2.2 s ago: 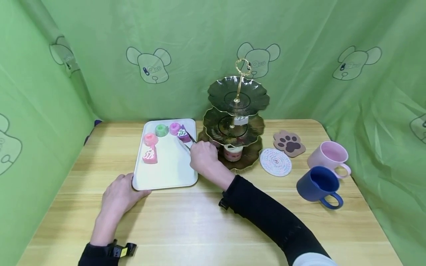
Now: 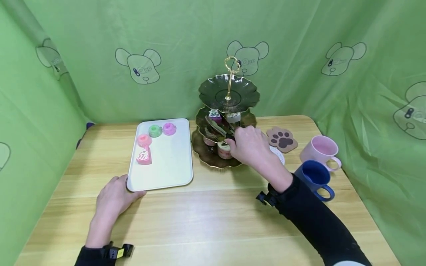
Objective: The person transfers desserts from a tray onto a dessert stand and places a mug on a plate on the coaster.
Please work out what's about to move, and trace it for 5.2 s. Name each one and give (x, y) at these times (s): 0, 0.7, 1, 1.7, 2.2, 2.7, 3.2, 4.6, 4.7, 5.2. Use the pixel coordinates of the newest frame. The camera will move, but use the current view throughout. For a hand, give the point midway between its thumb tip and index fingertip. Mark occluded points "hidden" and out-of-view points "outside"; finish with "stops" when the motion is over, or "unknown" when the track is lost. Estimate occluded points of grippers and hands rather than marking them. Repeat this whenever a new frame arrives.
metal tongs: (228, 133) (226, 132) (218, 140) (176, 173) (167, 172) (161, 168) (162, 164) (208, 149) (216, 149) (241, 143)
pink cake slice: (144, 156) (144, 156) (144, 156) (144, 156) (144, 156) (144, 156) (146, 153) (186, 134) (192, 130) (220, 126)
right hand: (235, 144) (232, 140) (224, 140) (182, 173) (171, 176) (165, 172) (167, 169) (214, 151) (221, 150) (247, 147)

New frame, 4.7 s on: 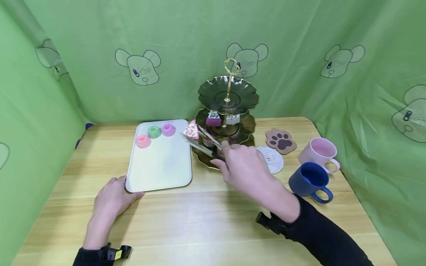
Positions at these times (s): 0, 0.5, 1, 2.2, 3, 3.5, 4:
metal tongs: (215, 150) (240, 144) (246, 143) (246, 142) (209, 157) (188, 151) (183, 147)
pink cake slice: (191, 131) (219, 127) (227, 129) stops
right hand: (220, 151) (246, 149) (253, 149) (253, 153) (215, 158) (194, 152) (185, 153)

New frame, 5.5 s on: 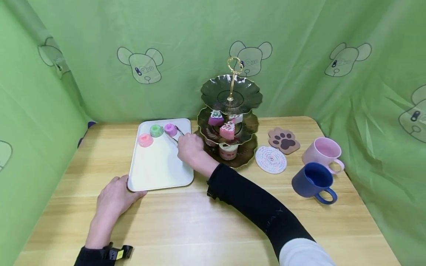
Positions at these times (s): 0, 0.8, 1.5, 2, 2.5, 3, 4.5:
metal tongs: (180, 139) (183, 137) (222, 116) (262, 116) (270, 113) (270, 104) (281, 104)
purple round cake: (170, 130) (162, 123) (191, 91) (231, 93) (241, 95) (243, 90) (241, 87)
right hand: (184, 147) (189, 147) (231, 126) (271, 129) (283, 128) (280, 116) (287, 109)

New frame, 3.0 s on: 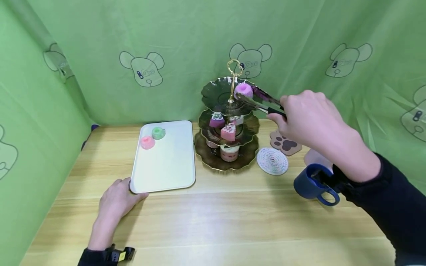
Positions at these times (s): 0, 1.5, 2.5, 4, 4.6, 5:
metal tongs: (270, 106) (280, 105) (199, 162) (163, 150) stops
right hand: (280, 117) (286, 110) (204, 161) (170, 155) (167, 154) (171, 156)

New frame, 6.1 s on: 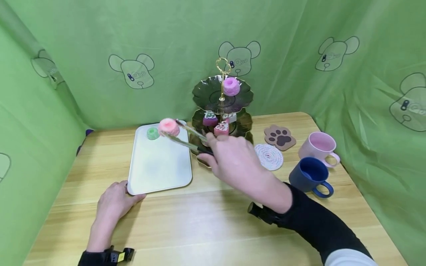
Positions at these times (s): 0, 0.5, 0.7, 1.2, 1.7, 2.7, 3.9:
metal tongs: (198, 144) (226, 115) (230, 111) (228, 107) (226, 108) (183, 152) (165, 145)
pink round cake: (169, 128) (196, 94) (202, 91) stops
right hand: (205, 145) (234, 117) (238, 113) (237, 117) (234, 116) (189, 151) (170, 151)

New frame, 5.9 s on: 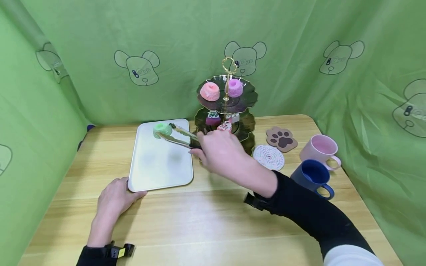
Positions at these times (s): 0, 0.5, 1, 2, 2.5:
metal tongs: (190, 141) (224, 121) (259, 115) (258, 108) (262, 112)
green round cake: (162, 130) (191, 101) (225, 97) stops
right hand: (198, 147) (233, 127) (265, 120) (265, 111) (267, 119)

